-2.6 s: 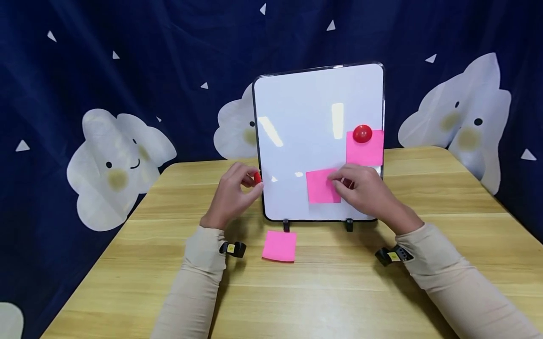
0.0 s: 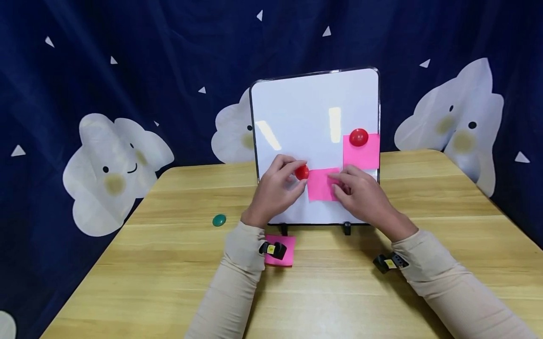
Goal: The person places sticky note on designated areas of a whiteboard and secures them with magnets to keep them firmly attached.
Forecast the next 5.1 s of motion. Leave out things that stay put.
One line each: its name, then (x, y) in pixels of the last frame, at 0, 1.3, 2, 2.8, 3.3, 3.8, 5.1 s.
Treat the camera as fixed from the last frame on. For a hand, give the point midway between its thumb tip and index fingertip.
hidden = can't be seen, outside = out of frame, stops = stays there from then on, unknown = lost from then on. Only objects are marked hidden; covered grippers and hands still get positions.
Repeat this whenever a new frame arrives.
round red magnet: (302, 172) (315, 172) (323, 170) stops
left hand: (305, 173) (317, 179) (324, 179) (324, 178) (324, 178) (309, 180) (266, 200)
right hand: (331, 184) (332, 184) (333, 184) (332, 184) (333, 184) (335, 188) (295, 229)

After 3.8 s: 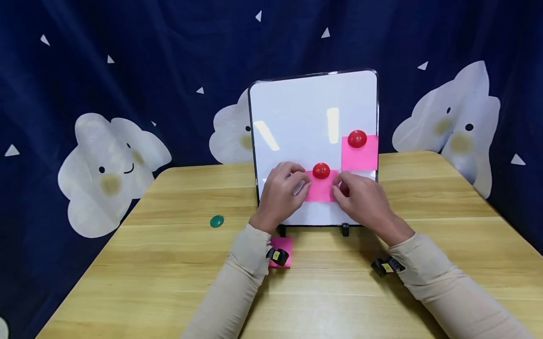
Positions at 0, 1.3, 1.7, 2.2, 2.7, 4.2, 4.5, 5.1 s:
left hand: (308, 181) (265, 201) (252, 208) (235, 208) (221, 211) (222, 219) stops
right hand: (334, 189) (294, 230) (282, 236) (284, 241) (283, 249) (285, 257) (288, 258) (282, 251)

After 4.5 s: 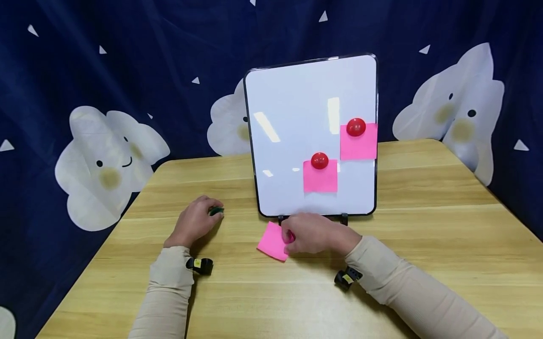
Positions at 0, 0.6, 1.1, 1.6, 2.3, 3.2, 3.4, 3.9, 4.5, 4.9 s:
pink sticky note: (275, 242) (270, 239) (279, 238) (283, 241) (286, 239) (279, 238) (278, 238) (278, 231) (276, 223) (276, 214)
round green magnet: (216, 211) (216, 211) (216, 212) (216, 213) (217, 212) (220, 208) (220, 207) (221, 206) (222, 204) (223, 202)
left hand: (220, 212) (220, 213) (220, 213) (218, 212) (220, 212) (222, 208) (223, 208) (224, 207) (224, 202) (226, 201)
right hand: (286, 250) (281, 243) (282, 233) (281, 229) (281, 229) (280, 228) (279, 228) (280, 224) (279, 217) (279, 212)

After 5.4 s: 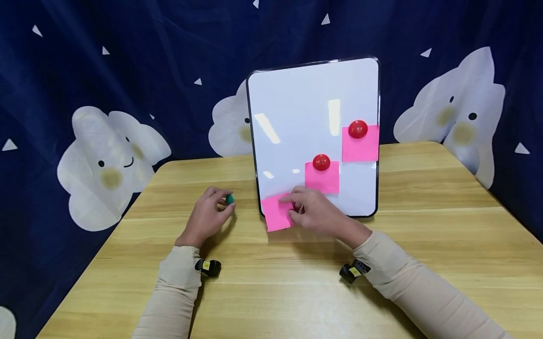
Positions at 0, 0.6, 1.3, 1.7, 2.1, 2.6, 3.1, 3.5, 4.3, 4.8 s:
pink sticky note: (278, 212) (280, 203) (281, 190) (282, 181) (281, 172) (277, 163) (276, 156) (272, 155) stops
round green magnet: (229, 200) (228, 193) (229, 179) (234, 171) (239, 167) (242, 163) (241, 155) (245, 153) (245, 144) (251, 142)
left hand: (232, 200) (231, 194) (231, 178) (236, 171) (241, 167) (245, 163) (243, 154) (246, 153) (246, 143) (253, 140)
right hand: (282, 209) (282, 201) (282, 187) (284, 179) (284, 170) (282, 164) (280, 158) (276, 157) stops

